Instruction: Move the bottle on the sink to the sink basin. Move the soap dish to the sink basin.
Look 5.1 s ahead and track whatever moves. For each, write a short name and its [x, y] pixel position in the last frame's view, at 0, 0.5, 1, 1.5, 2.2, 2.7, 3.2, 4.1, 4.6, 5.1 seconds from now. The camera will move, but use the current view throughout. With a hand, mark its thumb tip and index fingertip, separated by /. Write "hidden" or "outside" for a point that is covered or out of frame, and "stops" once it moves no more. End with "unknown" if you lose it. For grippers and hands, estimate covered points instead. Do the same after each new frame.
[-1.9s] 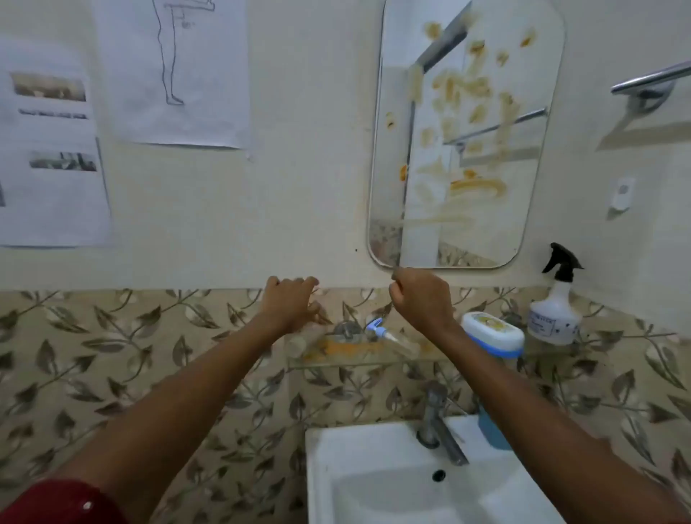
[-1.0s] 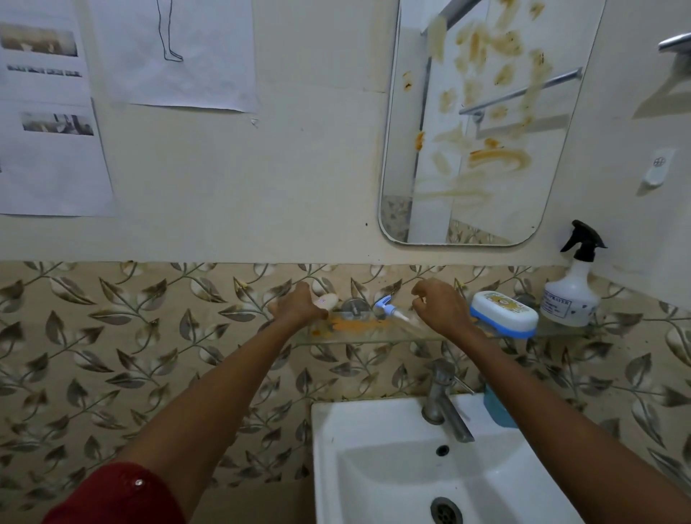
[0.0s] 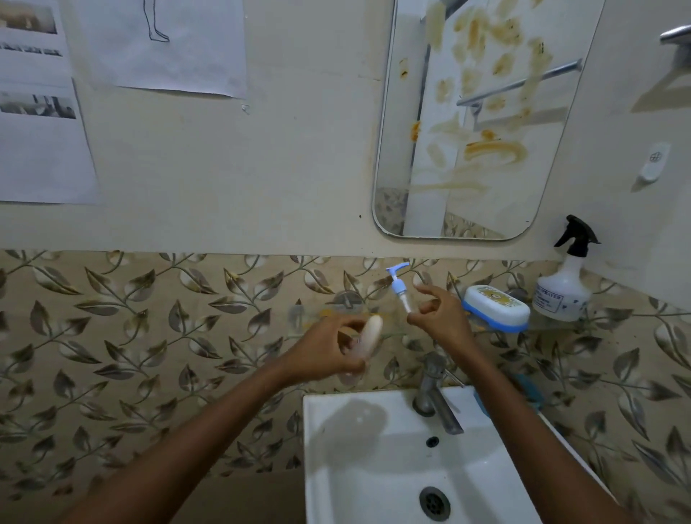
small cream-colored bottle: [367, 338] [340, 407] [338, 406] [339, 401] [336, 400] [340, 392] hidden hidden hidden hidden
small clear bottle with blue pump: [407, 299] [396, 399] [386, 417] [367, 395] [370, 395] [372, 390] stops
white and blue soap dish: [497, 308] [497, 308] [497, 308] [497, 308] [497, 308] [497, 308] [492, 306] [400, 407] [398, 398] [402, 401]
left hand: [366, 363]/[371, 318] [348, 430]/[344, 395] [338, 421]/[336, 394] [341, 414]/[337, 391] [348, 417]/[330, 377] [348, 395]/[336, 366] [358, 394]/[353, 373] [342, 404]/[348, 379] [351, 400]/[362, 387] [396, 344]/[412, 337]
right hand: [408, 319]/[418, 288] [396, 424]/[396, 401] [383, 435]/[386, 407] [363, 409]/[368, 390] [354, 414]/[373, 394] [478, 367]/[481, 348] [481, 313]/[511, 289] [385, 423]/[419, 407] [385, 417]/[416, 397] [455, 374]/[472, 359]

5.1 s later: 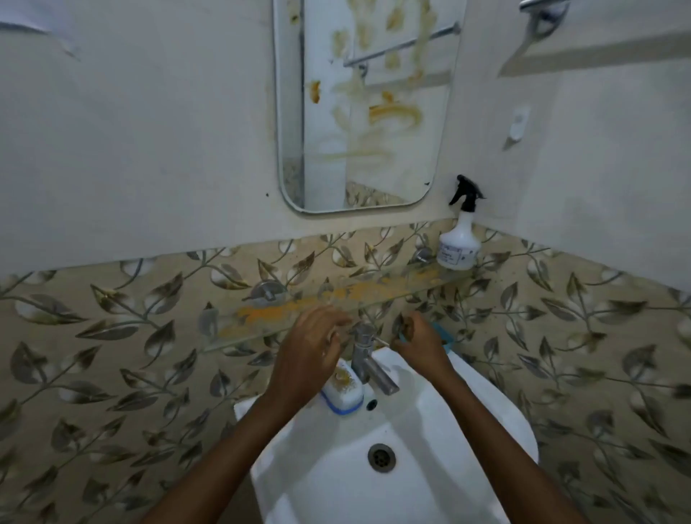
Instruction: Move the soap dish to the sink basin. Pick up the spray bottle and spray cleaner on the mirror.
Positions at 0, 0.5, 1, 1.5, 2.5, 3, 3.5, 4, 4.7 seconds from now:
white spray bottle with black trigger: [460, 238] [460, 238] [457, 240] [464, 225] [493, 237] [481, 157] [479, 34] [527, 73] [517, 131]
left hand: [334, 331]/[347, 319] [355, 215]/[365, 205] [356, 202]/[364, 195] [283, 140]/[289, 115] [249, 121]/[266, 80] [253, 128]/[269, 83] stops
right hand: [389, 341]/[400, 324] [469, 214]/[485, 209] [448, 201]/[453, 191] [459, 164]/[453, 166] [475, 161]/[466, 173] [451, 67]/[441, 86] outside outside [510, 31]/[499, 47]

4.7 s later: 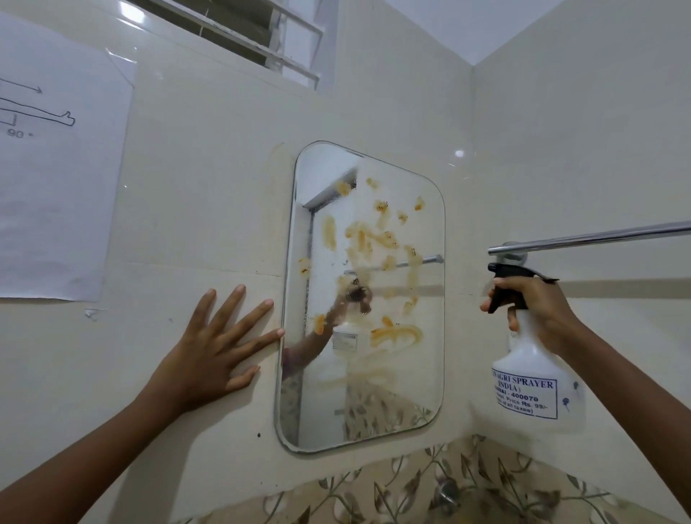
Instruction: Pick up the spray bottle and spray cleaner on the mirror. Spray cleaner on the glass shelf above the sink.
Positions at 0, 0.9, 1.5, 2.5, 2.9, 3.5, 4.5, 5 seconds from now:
white spray bottle with black trigger: [532, 367] [567, 496] [528, 321] outside outside outside outside outside
left hand: [257, 362]/[278, 321] [258, 362]/[277, 321] [256, 364]/[276, 322] outside outside outside outside outside
right hand: [497, 281]/[491, 292] [499, 401]/[493, 407] [493, 246]/[486, 247] outside outside outside outside outside

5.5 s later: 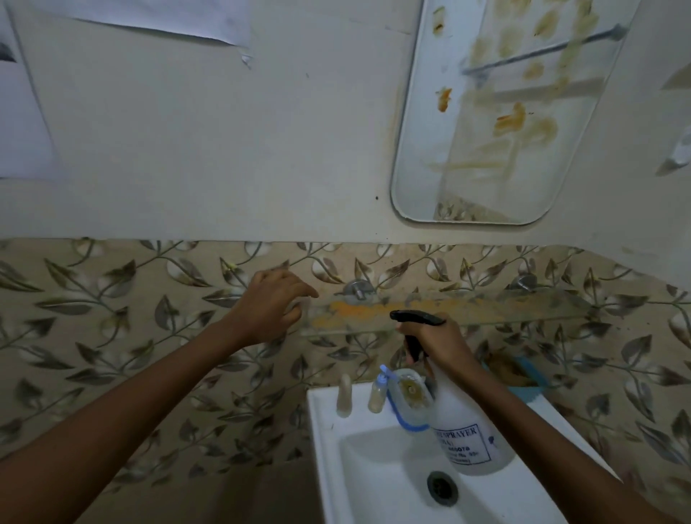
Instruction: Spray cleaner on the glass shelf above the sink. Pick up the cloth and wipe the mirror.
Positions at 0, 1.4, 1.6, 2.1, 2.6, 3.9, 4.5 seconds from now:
white spray bottle with black trigger: [459, 411] [530, 491] [545, 474] [488, 380] [468, 360] [477, 350] hidden
brown cloth: [510, 371] [510, 371] [510, 371] [510, 371] hidden [517, 351] [539, 354]
left hand: [301, 305]/[316, 296] [544, 484]/[526, 464] [537, 451]/[533, 434] [446, 376]/[456, 372] [430, 372]/[445, 370] [477, 373]/[492, 378] [538, 306]/[538, 298]
right hand: [398, 326]/[395, 339] [521, 439]/[532, 445] [552, 423]/[564, 438] [509, 365]/[512, 370] [481, 339]/[477, 340] [538, 335]/[539, 341] [570, 313]/[540, 309]

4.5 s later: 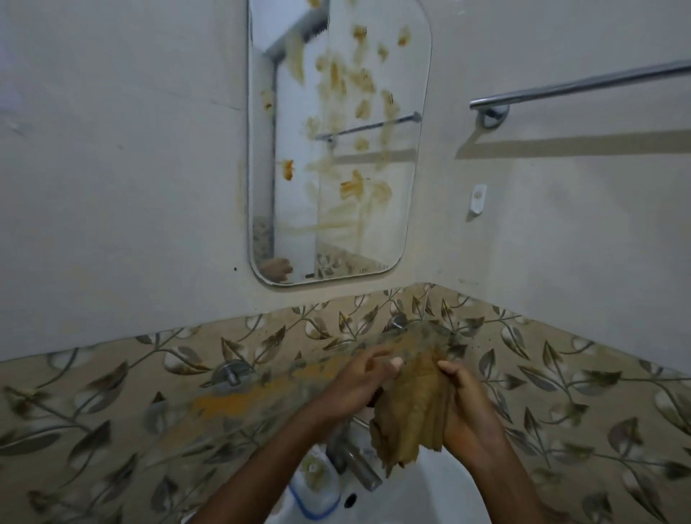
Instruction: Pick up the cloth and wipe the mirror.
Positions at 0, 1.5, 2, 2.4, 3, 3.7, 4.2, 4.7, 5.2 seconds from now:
brown cloth: [411, 408] [282, 241] [396, 241] [344, 225] [294, 198] [399, 197] [284, 161] [280, 159] [287, 36]
left hand: [402, 359]/[402, 348] [242, 168]/[247, 137] [239, 165]/[247, 135] [240, 166]/[245, 137] [231, 157]/[250, 135] [230, 156]/[248, 134] [223, 151]/[243, 116] [222, 163]/[239, 109] [249, 183]/[254, 130]
right hand: [427, 360]/[404, 361] [244, 249]/[270, 227] [385, 239]/[408, 238] [322, 235]/[343, 211] [273, 204]/[290, 175] [386, 192]/[406, 178] [254, 166]/[272, 132] [254, 170]/[263, 132] [257, 35]/outside

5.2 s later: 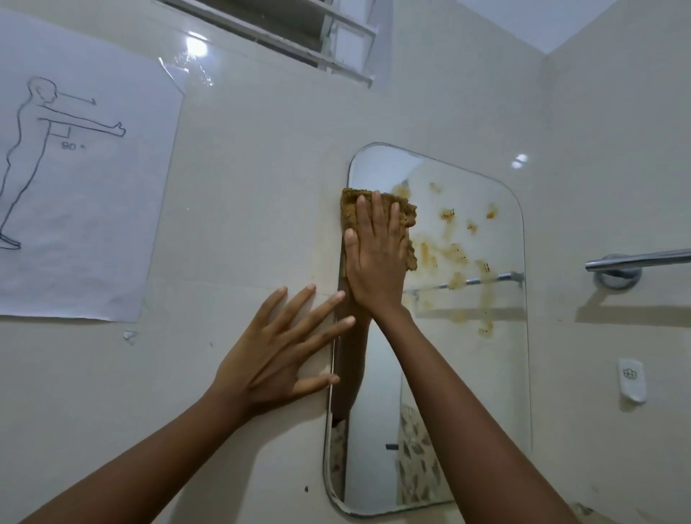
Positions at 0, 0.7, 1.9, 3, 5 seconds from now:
brown cloth: [379, 227] [413, 174] [416, 236] [499, 335] [495, 454]
left hand: [333, 372]/[342, 312] [339, 264]/[339, 222] [335, 255]/[340, 219] [330, 254]/[339, 221] [320, 251]/[342, 224]
right hand: [352, 230]/[364, 195] [392, 170]/[405, 143] [398, 235]/[408, 202] [486, 331]/[508, 310] [493, 447]/[517, 441]

